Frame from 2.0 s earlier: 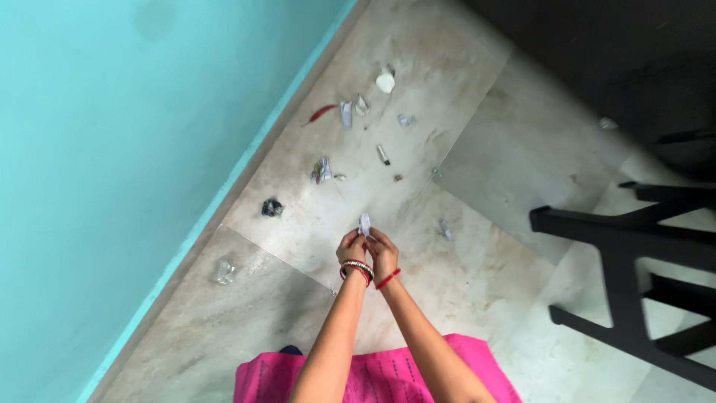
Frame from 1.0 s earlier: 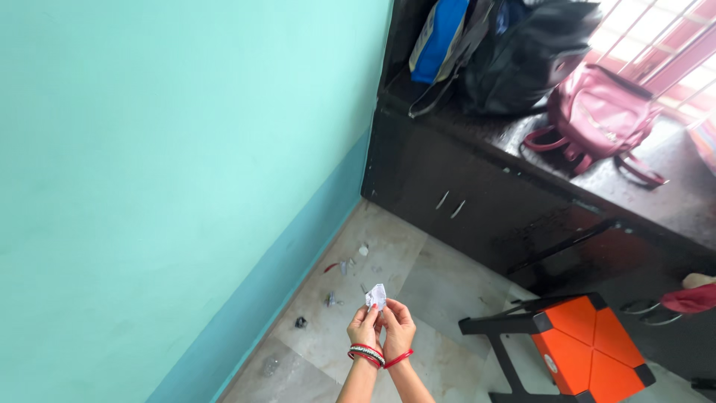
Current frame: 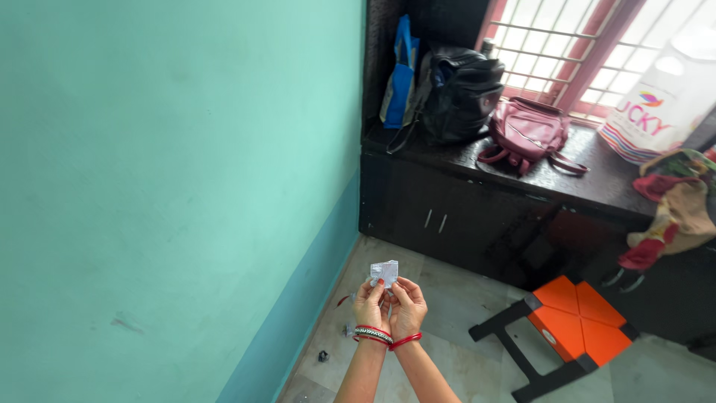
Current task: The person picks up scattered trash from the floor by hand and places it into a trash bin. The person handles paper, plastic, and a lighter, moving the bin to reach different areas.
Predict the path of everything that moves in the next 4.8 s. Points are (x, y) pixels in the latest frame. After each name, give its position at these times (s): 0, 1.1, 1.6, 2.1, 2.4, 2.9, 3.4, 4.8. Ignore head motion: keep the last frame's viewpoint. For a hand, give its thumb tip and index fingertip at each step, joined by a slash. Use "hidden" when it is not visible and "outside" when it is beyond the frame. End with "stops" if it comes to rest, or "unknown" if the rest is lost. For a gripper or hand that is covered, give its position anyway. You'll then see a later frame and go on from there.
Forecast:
white paper scrap: (384, 273) (553, 314) (647, 360) outside outside outside outside hidden
left hand: (381, 282)/(376, 278) (544, 322)/(538, 316) (634, 365)/(627, 357) outside outside outside outside unknown
right hand: (396, 284)/(400, 280) (567, 335)/(571, 330) (661, 386)/(670, 384) outside outside outside outside unknown

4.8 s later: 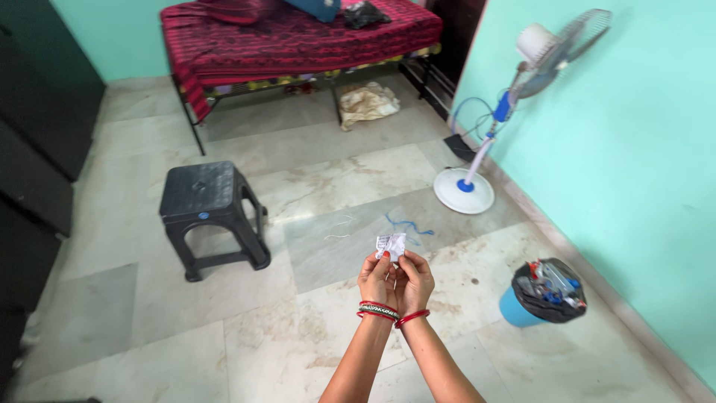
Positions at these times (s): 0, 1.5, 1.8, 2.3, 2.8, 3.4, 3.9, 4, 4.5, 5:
white paper scrap: (390, 246) (476, 254) (510, 261) (562, 282) (571, 275) (568, 239) (571, 249) (575, 249) (618, 250) (641, 256)
left hand: (384, 255)/(382, 254) (468, 261)/(465, 260) (502, 266)/(498, 265) (552, 288)/(548, 287) (561, 278)/(558, 278) (557, 243)/(553, 242) (562, 252)/(558, 249) (565, 252)/(561, 250) (606, 255)/(601, 251) (629, 260)/(624, 257)
right hand: (403, 258)/(407, 254) (485, 270)/(491, 268) (518, 277)/(524, 275) (571, 299)/(576, 297) (579, 291)/(584, 289) (577, 253)/(581, 251) (576, 263)/(581, 262) (580, 262)/(585, 261) (628, 264)/(633, 263) (652, 269)/(657, 267)

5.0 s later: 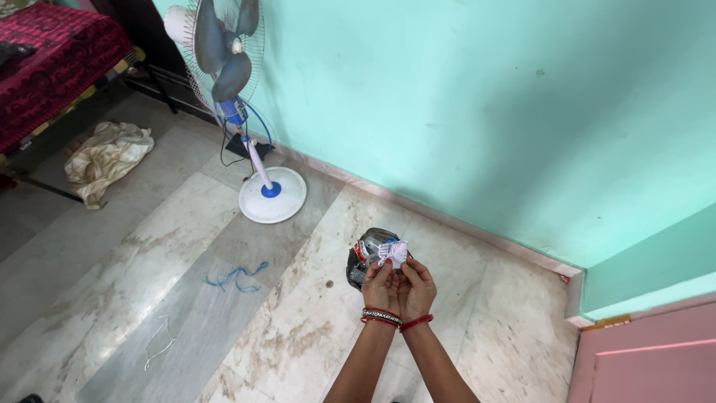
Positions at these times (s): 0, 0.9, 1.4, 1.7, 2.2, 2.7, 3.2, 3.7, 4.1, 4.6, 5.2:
white paper scrap: (393, 253) (370, 210) (359, 209) (361, 212) (371, 226) (381, 259) (377, 266) (378, 263) (375, 260) (375, 260) hidden
left hand: (386, 263)/(382, 261) (367, 224)/(363, 223) (359, 224)/(355, 221) (363, 226)/(359, 225) (370, 245)/(368, 244) (382, 280)/(380, 280) (379, 286)/(376, 286) (378, 280)/(377, 280) (380, 281)/(380, 280) (373, 274)/(375, 270) (346, 247)/(350, 242)
right hand: (406, 265)/(408, 259) (385, 225)/(387, 220) (374, 225)/(378, 221) (377, 227)/(380, 224) (385, 245)/(386, 241) (394, 281)/(396, 279) (389, 285)/(389, 283) (387, 283)/(386, 280) (384, 286)/(383, 280) (385, 276)/(383, 268) (373, 236)/(363, 234)

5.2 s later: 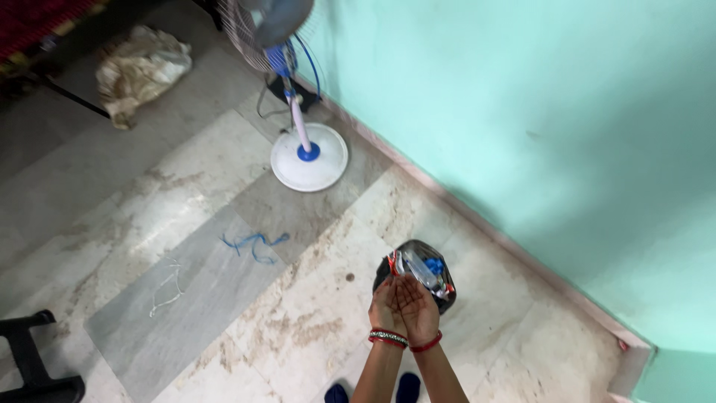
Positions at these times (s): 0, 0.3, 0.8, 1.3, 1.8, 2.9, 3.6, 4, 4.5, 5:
left hand: (382, 287)/(389, 279) (367, 282)/(373, 273) (315, 280)/(317, 265) (309, 301)/(288, 260) (287, 326)/(259, 290) outside outside outside outside outside
right hand: (421, 284)/(408, 277) (408, 279)/(393, 269) (358, 266)/(342, 259) (331, 259)/(312, 253) (299, 284)/(278, 281) outside outside outside outside outside

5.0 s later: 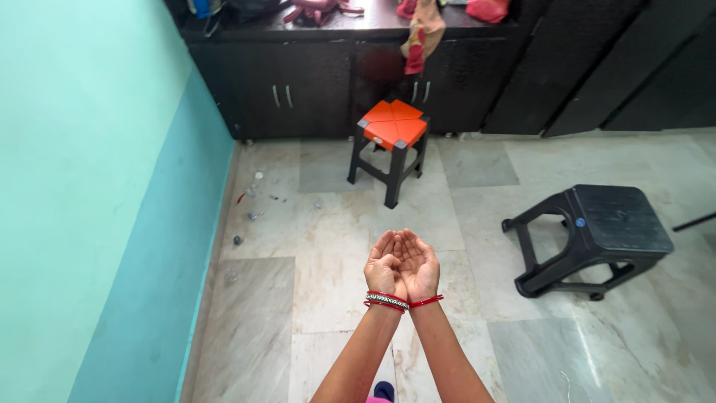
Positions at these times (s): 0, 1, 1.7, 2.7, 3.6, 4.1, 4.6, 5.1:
left hand: (398, 260)/(390, 232) (328, 206)/(320, 183) (283, 191)/(274, 172) (284, 141)/(270, 128) (244, 114)/(232, 101) (224, 119)/(215, 108) (210, 128)/(209, 123) (238, 185)/(237, 183)
right hand: (420, 240)/(407, 232) (345, 184)/(335, 181) (295, 168)/(286, 166) (289, 120)/(280, 121) (249, 92)/(240, 93) (232, 100)/(224, 102) (228, 117)/(220, 120) (248, 166)/(243, 172)

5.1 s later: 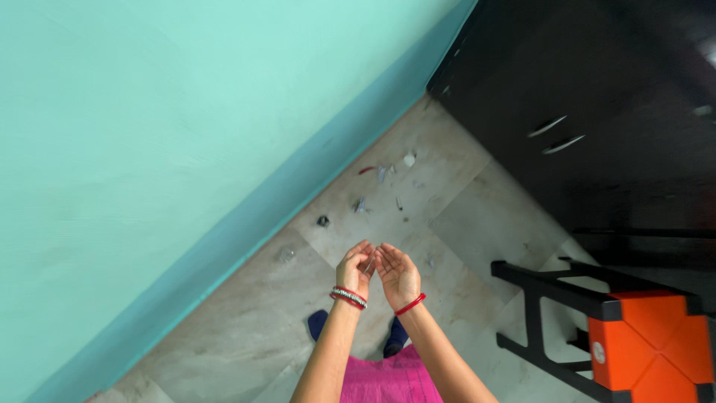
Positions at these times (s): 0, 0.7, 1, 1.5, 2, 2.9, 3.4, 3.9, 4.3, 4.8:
crumpled paper with green-yellow print: (359, 205) (359, 205) (359, 205) (362, 204) (369, 203) (387, 210) (349, 210) (255, 251) (213, 297) (167, 396)
left hand: (362, 257)/(365, 241) (351, 230)/(350, 222) (355, 210)/(350, 204) (359, 210)/(360, 207) (366, 218)/(366, 209) (386, 258)/(380, 212) (353, 278)/(346, 207) (279, 333)/(254, 246) (268, 379)/(217, 295) outside/(171, 388)
right hand: (397, 251)/(384, 247) (372, 232)/(370, 222) (366, 222)/(368, 209) (362, 226)/(360, 209) (371, 234)/(370, 212) (386, 269)/(387, 220) (355, 291)/(355, 220) (291, 346)/(270, 260) (290, 377)/(243, 295) outside/(198, 378)

